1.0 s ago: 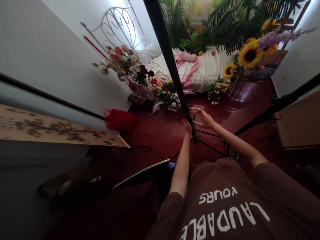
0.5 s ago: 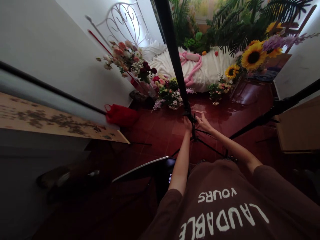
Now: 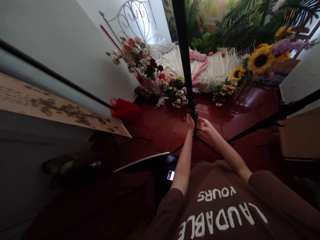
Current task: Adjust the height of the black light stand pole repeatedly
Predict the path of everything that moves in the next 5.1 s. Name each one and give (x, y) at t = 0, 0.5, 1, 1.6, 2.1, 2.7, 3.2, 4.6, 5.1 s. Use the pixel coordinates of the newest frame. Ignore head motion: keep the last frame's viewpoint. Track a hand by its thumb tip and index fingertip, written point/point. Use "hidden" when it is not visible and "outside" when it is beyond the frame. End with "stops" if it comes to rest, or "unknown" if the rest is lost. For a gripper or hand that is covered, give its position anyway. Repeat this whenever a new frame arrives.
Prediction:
black light stand: (281, 112) (281, 112) (281, 112) (287, 108) (292, 106) (307, 100) outside (291, 109) (291, 109)
left hand: (187, 113)/(192, 112) (209, 123)/(209, 124) (267, 120)/(267, 116) (274, 119)/(270, 119) (274, 119)/(270, 119) (275, 120)/(271, 115) (274, 120)/(270, 116) (213, 134)/(213, 137) unknown

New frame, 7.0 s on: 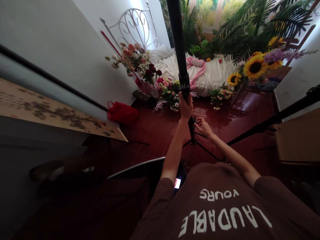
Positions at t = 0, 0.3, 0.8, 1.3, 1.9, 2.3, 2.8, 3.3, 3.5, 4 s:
black light stand: (285, 113) (285, 113) (285, 113) (285, 113) (285, 113) outside (318, 96) outside outside (290, 116)
left hand: (189, 94)/(188, 92) (189, 92)/(188, 88) (189, 93)/(186, 88) (215, 121)/(210, 114) (261, 123)/(261, 118) (273, 121)/(272, 118) (272, 121)/(271, 119) (273, 121)/(271, 119) (273, 123)/(271, 118) (267, 126)/(266, 119)

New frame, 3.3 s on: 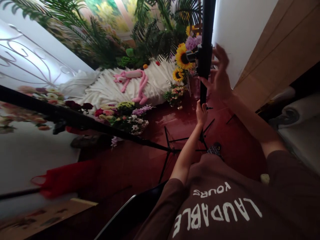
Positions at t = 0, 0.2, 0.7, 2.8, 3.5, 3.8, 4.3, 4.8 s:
black light stand: (205, 70) (205, 73) (202, 96) (199, 100) stops
left hand: (204, 103)/(204, 100) (205, 104)/(203, 100) (205, 108)/(203, 101) (123, 141)/(133, 136) (126, 137)/(135, 137) (126, 137)/(136, 136) (120, 141)/(135, 135) unknown
right hand: (200, 79)/(205, 54) (198, 79)/(197, 54) (198, 104)/(197, 90) (160, 136)/(159, 138) (146, 144)/(143, 138) (115, 138)/(99, 118) (114, 139)/(89, 131) (135, 143)/(122, 135)

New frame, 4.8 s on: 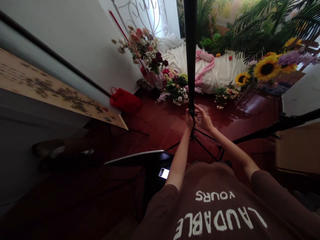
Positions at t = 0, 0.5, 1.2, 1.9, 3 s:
black light stand: (281, 125) (281, 125) (281, 125) (281, 125) (290, 120)
right hand: (195, 117)/(193, 105) (198, 119)/(200, 116) (206, 124)/(206, 121) (271, 141)/(270, 140) (277, 139)/(274, 137)

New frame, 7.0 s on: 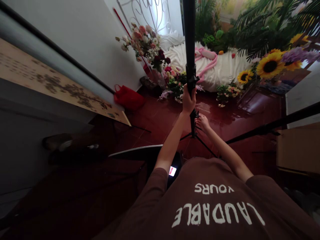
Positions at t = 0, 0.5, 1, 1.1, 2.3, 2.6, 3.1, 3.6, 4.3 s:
black light stand: (282, 121) (282, 121) (282, 121) (282, 121) outside outside outside outside (296, 121)
left hand: (195, 88)/(194, 84) (196, 89)/(191, 81) (220, 116)/(220, 112) (228, 119)/(229, 117) (276, 126)/(272, 127) (275, 126)/(272, 127) (276, 126)/(272, 126) (278, 133)/(274, 123) (272, 130)/(272, 124)

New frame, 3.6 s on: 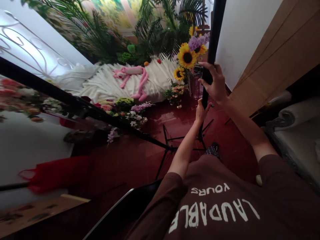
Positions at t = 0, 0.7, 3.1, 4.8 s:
black light stand: (207, 75) (206, 90) (200, 95) (200, 95)
left hand: (211, 103)/(205, 98) (207, 104)/(205, 100) (124, 130)/(134, 130) (114, 136)/(132, 126)
right hand: (200, 79)/(199, 64) (212, 101)/(212, 91) (138, 134)/(149, 136) (123, 134)/(119, 124)

